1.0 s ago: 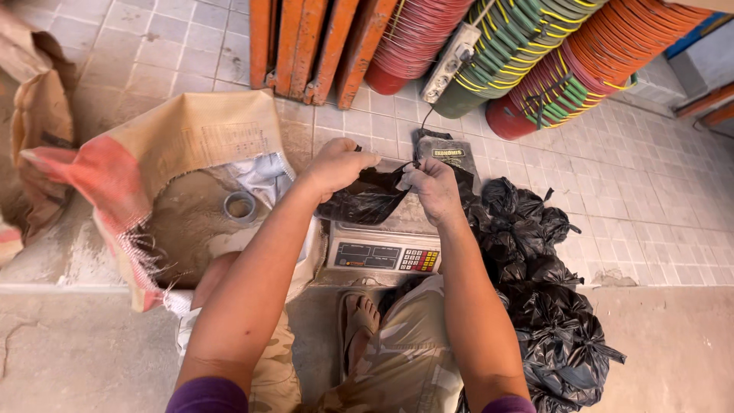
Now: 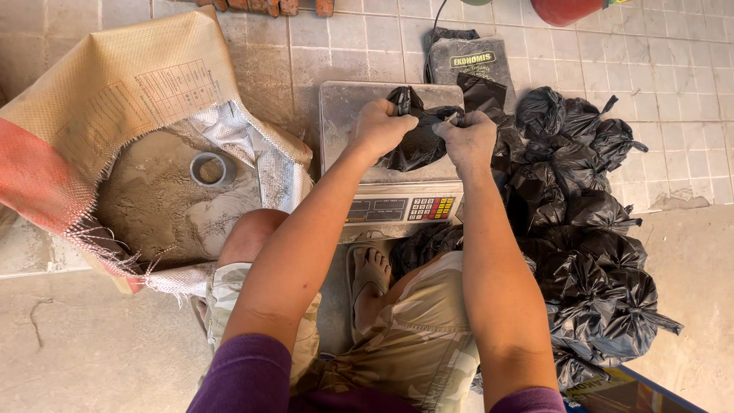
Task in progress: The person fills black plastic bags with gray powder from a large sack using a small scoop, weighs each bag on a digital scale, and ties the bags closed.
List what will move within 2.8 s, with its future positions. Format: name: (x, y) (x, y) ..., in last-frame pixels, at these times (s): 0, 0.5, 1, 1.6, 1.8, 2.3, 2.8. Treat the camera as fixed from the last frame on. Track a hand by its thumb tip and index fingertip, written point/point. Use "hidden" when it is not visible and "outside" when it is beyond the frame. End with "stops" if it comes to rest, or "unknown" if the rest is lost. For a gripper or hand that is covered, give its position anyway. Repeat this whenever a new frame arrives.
black plastic bag: (420, 138) (419, 132) (312, 169) (207, 222) (158, 244) (169, 237) (152, 247)
small gray cylindrical scoop: (209, 170) (209, 170) (209, 170) (209, 170) (209, 170) (165, 177) (171, 175)
left hand: (408, 120)/(401, 119) (418, 116)/(419, 116) (281, 123)/(260, 96) (151, 253)/(155, 237) (147, 259)/(144, 241) (163, 251)/(164, 235) (131, 257)/(135, 239)
right hand: (439, 129)/(450, 125) (451, 124)/(456, 127) (344, 108)/(353, 114) (196, 164)/(218, 146) (210, 188)/(207, 152) (169, 203)/(169, 161) (173, 200)/(154, 169)

